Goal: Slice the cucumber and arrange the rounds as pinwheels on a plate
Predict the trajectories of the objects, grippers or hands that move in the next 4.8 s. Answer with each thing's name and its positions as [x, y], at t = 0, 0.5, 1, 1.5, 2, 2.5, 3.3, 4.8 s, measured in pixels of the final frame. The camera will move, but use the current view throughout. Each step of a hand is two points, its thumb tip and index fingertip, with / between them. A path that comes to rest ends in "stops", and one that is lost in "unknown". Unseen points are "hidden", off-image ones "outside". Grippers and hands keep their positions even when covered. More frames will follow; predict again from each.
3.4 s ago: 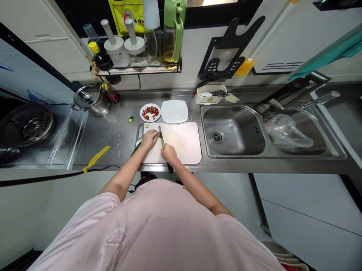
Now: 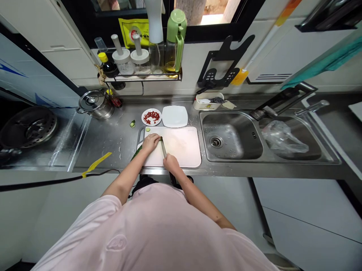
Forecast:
black-handled kitchen cleaver: [164, 149] [171, 148] [174, 146] [175, 150] [175, 150] [176, 149] [175, 149] [174, 146]
long green cucumber: [139, 150] [140, 150] [140, 148] [144, 146] stops
thin cucumber round: hidden hidden hidden [169, 142] [164, 141] [150, 131] stops
left hand: [160, 139]/[161, 138] [159, 139]/[160, 137] [157, 136]/[158, 132] [171, 144]/[171, 140] [165, 138]/[166, 138] [149, 132]/[149, 130] [150, 131]/[148, 130] [149, 137]/[148, 135]
right hand: [166, 159]/[166, 159] [175, 158]/[174, 158] [180, 157]/[179, 153] [179, 157]/[180, 148] [181, 158]/[182, 150] [183, 159]/[184, 151] [182, 157]/[183, 151] [181, 156]/[180, 151]

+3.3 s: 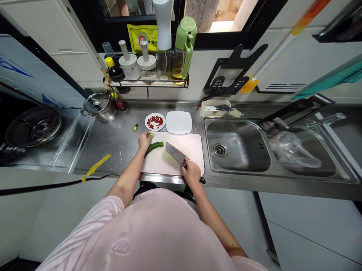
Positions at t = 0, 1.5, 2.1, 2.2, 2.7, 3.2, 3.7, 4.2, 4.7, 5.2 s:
black-handled kitchen cleaver: [177, 156] [176, 153] [175, 147] [172, 146] [168, 146] [167, 146] [166, 146] [166, 153] stops
left hand: [152, 136]/[151, 134] [152, 142]/[150, 140] [162, 144]/[163, 143] stops
right hand: [184, 165]/[186, 158] [183, 164]/[183, 159] [175, 153]/[173, 156] [174, 153]/[171, 155] [169, 153]/[167, 153] [169, 154]/[167, 152] [168, 154]/[167, 152] [168, 162]/[167, 162] [167, 161]/[166, 161] [167, 160]/[166, 160]

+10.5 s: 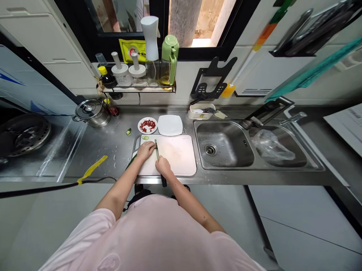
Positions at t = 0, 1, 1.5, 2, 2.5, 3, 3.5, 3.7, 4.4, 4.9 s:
black-handled kitchen cleaver: [157, 151] [166, 154] [169, 155] [170, 159] [171, 158] [171, 156] [173, 156] [173, 156] [173, 155] [171, 152]
thin cucumber round: hidden [165, 150] [164, 149] [164, 151] [154, 141] [148, 139] stops
left hand: [155, 147]/[156, 147] [155, 147]/[156, 146] [161, 147]/[161, 144] [164, 151]/[165, 150] [153, 141]/[151, 138] [146, 140]/[143, 136] [146, 138]/[147, 136] [146, 138]/[147, 137] [144, 138]/[146, 137] [148, 145]/[148, 144]
right hand: [159, 161]/[158, 161] [173, 165]/[171, 161] [175, 165]/[176, 157] [176, 168]/[177, 159] [179, 168]/[180, 161] [179, 167]/[180, 160] [180, 167]/[181, 161] [180, 168]/[181, 161] [180, 167]/[181, 160] [178, 165]/[178, 160]

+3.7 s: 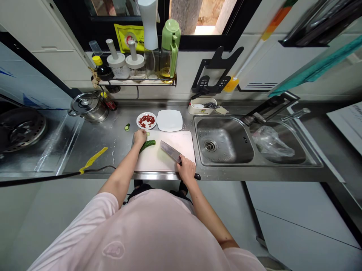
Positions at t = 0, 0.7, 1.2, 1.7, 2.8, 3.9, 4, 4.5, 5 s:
black-handled kitchen cleaver: [172, 152] [172, 152] [170, 148] [171, 147] [159, 146] [158, 150] [158, 150] [157, 147] [157, 147]
left hand: [145, 134]/[146, 133] [143, 134]/[144, 133] [147, 141]/[147, 140] [150, 142]/[151, 140] [153, 143]/[155, 142] stops
right hand: [179, 164]/[180, 157] [179, 163]/[180, 156] [177, 161]/[177, 156] [174, 156]/[172, 156] [161, 153]/[160, 153] [161, 160]/[160, 160] [161, 160]/[160, 160] [159, 155]/[158, 155] [159, 156]/[158, 156]

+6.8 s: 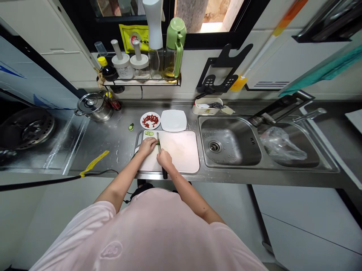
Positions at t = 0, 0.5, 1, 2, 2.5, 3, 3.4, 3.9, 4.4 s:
black-handled kitchen cleaver: [159, 145] [159, 145] [160, 150] [160, 148] [159, 144] [160, 150] [160, 153] [163, 155] [171, 147]
right hand: [160, 154]/[160, 154] [161, 154]/[160, 154] [162, 158]/[161, 159] [162, 157]/[161, 157] [161, 154]/[160, 153] [161, 159]/[161, 159] [162, 163]/[162, 163] [167, 165]/[166, 165] [178, 159]/[177, 154]

